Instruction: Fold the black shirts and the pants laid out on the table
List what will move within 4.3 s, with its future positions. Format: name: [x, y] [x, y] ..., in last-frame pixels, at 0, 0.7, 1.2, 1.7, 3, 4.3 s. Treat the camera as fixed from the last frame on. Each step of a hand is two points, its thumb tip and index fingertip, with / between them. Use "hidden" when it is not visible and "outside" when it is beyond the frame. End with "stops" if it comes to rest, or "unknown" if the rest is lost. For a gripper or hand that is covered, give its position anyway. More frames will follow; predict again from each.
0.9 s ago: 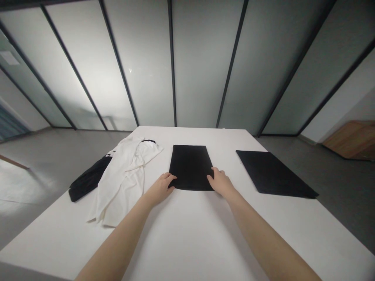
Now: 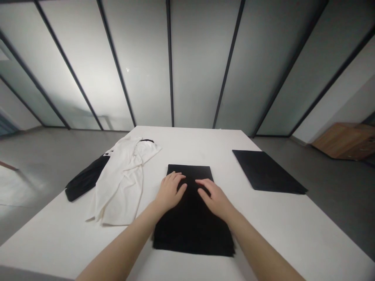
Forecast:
left hand: [184, 185]/[184, 179] [185, 174]/[182, 167] [179, 169]/[173, 163] [171, 167]/[169, 168] [173, 163]/[170, 172] [174, 164]/[170, 161]
right hand: [199, 190]/[194, 183] [191, 174]/[187, 170] [190, 171]/[194, 164] [205, 169]/[209, 168] [205, 168]/[209, 167] [205, 169]/[205, 160]

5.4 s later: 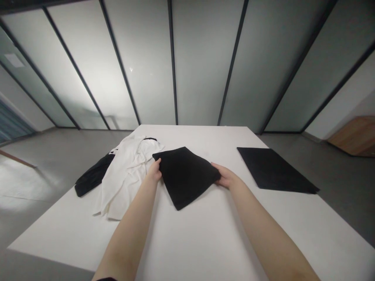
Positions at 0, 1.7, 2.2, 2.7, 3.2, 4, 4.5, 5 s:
folded black garment: [184, 175] [195, 175] [227, 171] [266, 166] stops
left hand: [163, 156]/[165, 156] [180, 168]/[179, 162] [167, 161]/[171, 158] [170, 163]/[174, 163] [171, 164]/[175, 164] [171, 165]/[175, 165] [171, 165]/[175, 164] [153, 164]/[148, 162]

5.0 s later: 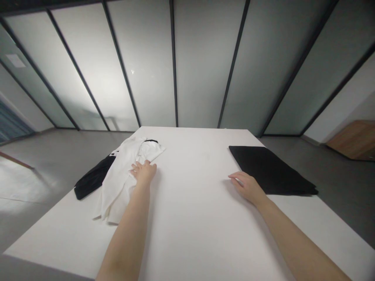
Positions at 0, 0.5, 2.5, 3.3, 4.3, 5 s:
white shirt: [128, 178] [128, 177] [217, 202] [218, 208] [194, 180] [194, 180]
left hand: [154, 166]/[149, 165] [151, 159]/[151, 157] [239, 217]/[229, 204] [243, 268]/[234, 234] [169, 162]/[170, 166] [169, 162]/[170, 168]
right hand: [232, 179]/[228, 180] [233, 180]/[228, 180] [222, 185]/[219, 181] [230, 185]/[229, 184] [224, 179]/[227, 181] [224, 179]/[227, 181]

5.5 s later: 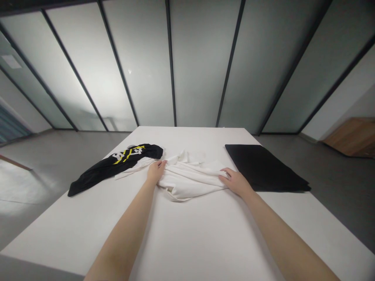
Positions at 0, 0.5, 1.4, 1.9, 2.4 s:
white shirt: [188, 179] [188, 178] [185, 183] [183, 195] [180, 195]
left hand: [165, 161]/[165, 168] [160, 159]/[159, 166] [159, 154]/[161, 149] [175, 176]/[170, 171] [160, 164]/[158, 165]
right hand: [220, 176]/[220, 174] [221, 176]/[226, 179] [221, 178]/[220, 176] [218, 182]/[221, 182] [218, 181]/[223, 185]

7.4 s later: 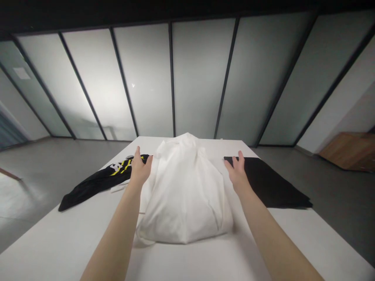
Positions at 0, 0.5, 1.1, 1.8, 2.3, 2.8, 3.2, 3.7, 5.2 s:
white shirt: [186, 191] [185, 182] [185, 176] [182, 176] [183, 174] [183, 178] [189, 186] [192, 190] [191, 208]
left hand: [152, 156]/[145, 148] [180, 193]/[175, 188] [174, 181]/[175, 176] [174, 183]/[175, 180] [182, 186]/[186, 185] [167, 200]/[160, 194] [164, 186]/[154, 175] [149, 179]/[150, 177] [156, 193]/[153, 198]
right hand: [224, 160]/[232, 151] [199, 190]/[206, 176] [207, 173]/[203, 172] [190, 207]/[184, 192] [196, 195]/[192, 186] unknown

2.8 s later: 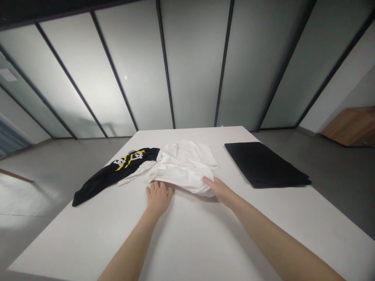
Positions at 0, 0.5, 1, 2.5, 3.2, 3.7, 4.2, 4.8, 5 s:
white shirt: [185, 167] [191, 175] [193, 178] [194, 194] [193, 196] [193, 196] [202, 210] stops
left hand: [170, 189]/[163, 184] [167, 176]/[156, 167] [151, 171]/[152, 169] [159, 183]/[157, 188] [155, 183]/[155, 182] [159, 185]/[159, 184] unknown

